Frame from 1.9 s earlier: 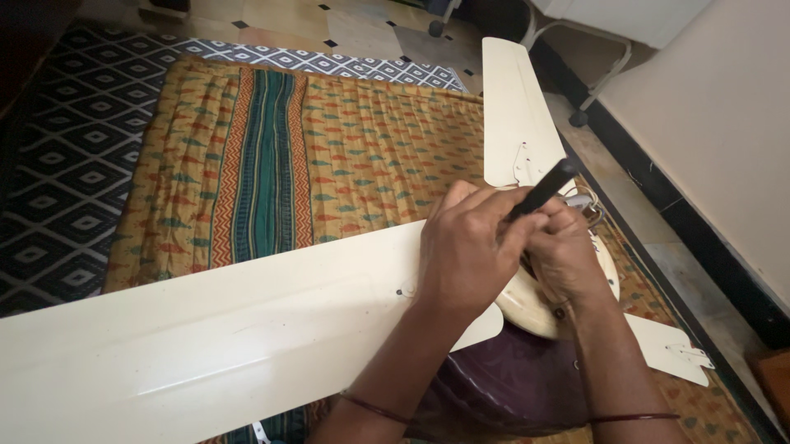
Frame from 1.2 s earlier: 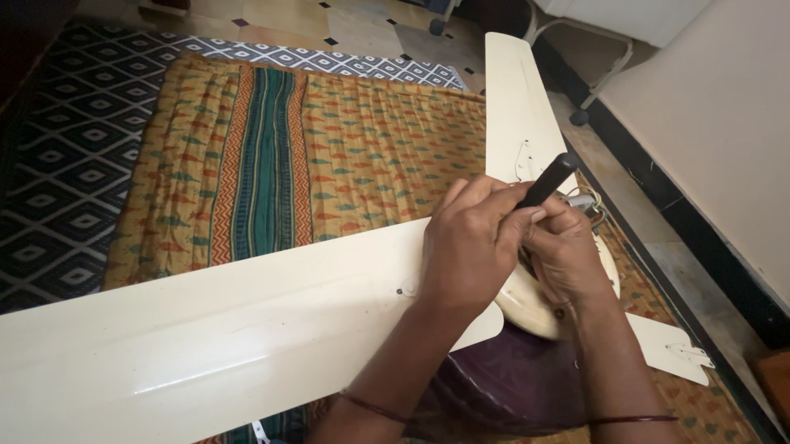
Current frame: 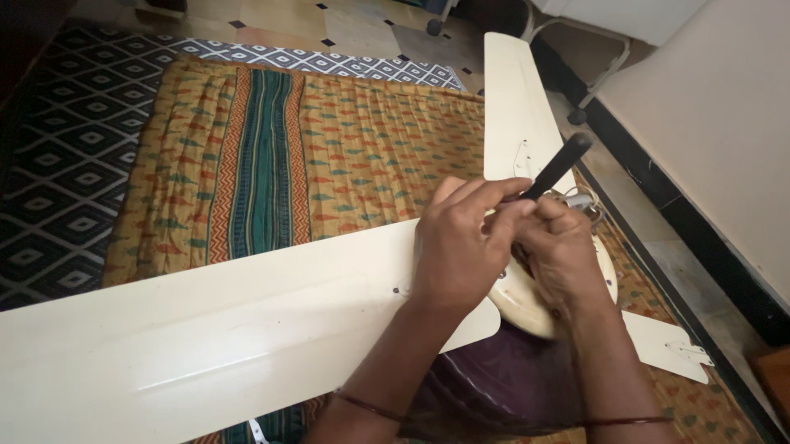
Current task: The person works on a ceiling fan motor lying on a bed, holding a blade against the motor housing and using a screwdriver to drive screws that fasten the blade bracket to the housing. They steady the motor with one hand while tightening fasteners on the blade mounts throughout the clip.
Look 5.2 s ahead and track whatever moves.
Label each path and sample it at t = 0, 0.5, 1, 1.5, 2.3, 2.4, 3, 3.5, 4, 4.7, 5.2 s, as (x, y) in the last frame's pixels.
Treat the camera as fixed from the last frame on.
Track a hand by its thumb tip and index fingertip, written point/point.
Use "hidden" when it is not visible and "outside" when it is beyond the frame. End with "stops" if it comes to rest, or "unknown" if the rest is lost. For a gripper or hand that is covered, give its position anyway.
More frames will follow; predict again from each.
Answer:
black-handled screwdriver: (541, 185) (530, 186) (537, 189) (537, 193) (539, 209) (537, 209) (550, 229) (545, 219) (551, 218) (545, 216) (532, 212)
cream ceiling fan with blades: (527, 263) (525, 263) (527, 265) (529, 261) (531, 282) (532, 282) (540, 302) (537, 293) stops
left hand: (525, 205)/(522, 184) (524, 211)/(525, 176) (518, 215)/(528, 179) (526, 210)/(525, 189) (516, 241)/(513, 217) (513, 241)/(507, 217) (507, 356)/(488, 223) (504, 354)/(467, 224) (505, 305)/(482, 224) (515, 293)/(497, 243) (491, 260)/(489, 253)
right hand: (511, 218)/(505, 207) (512, 213)/(498, 198) (511, 218)/(500, 199) (506, 226)/(504, 187) (543, 216)/(524, 203) (537, 215)/(519, 201) (541, 235)/(534, 222) (530, 225)/(536, 203) (550, 218)/(543, 180) (528, 225)/(534, 209) (521, 230)/(518, 198)

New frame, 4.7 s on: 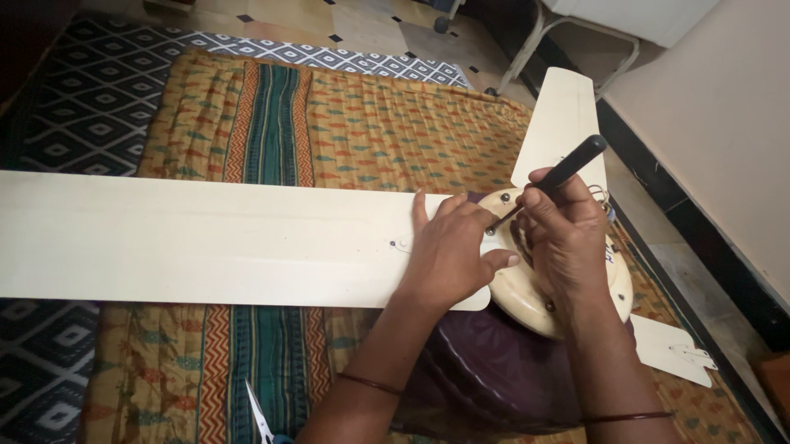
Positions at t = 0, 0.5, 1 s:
left hand: (516, 261)/(499, 214) (492, 229)/(491, 224) (490, 229)/(489, 227)
right hand: (529, 193)/(537, 177) (523, 197)/(521, 167) (519, 194)/(528, 174)

